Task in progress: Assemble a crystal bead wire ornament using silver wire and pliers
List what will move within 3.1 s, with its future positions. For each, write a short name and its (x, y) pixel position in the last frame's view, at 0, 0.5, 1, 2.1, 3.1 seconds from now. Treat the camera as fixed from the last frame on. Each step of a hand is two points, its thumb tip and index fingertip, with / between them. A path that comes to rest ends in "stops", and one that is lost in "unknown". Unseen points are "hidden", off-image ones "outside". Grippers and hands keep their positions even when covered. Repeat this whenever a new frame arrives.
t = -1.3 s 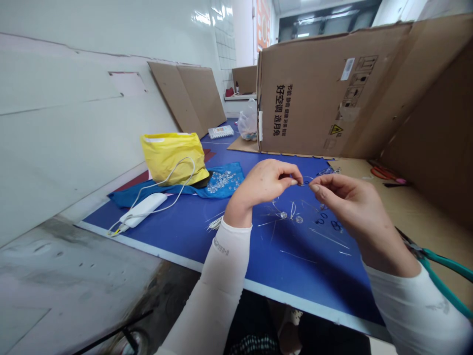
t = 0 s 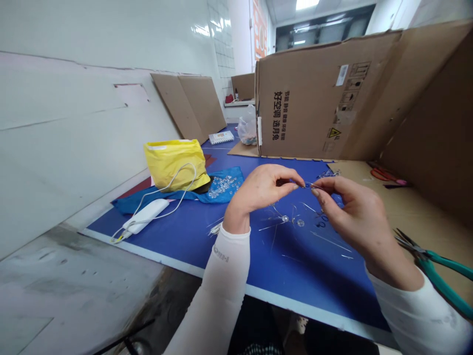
left hand: (295, 185)/(305, 189) (294, 186)/(304, 193) (291, 188)/(299, 195) (297, 179)/(299, 182) (303, 181)/(308, 183)
right hand: (315, 191)/(310, 188) (312, 193)/(306, 194) (309, 193)/(305, 196) (318, 187)/(314, 187) (318, 189)/(313, 179)

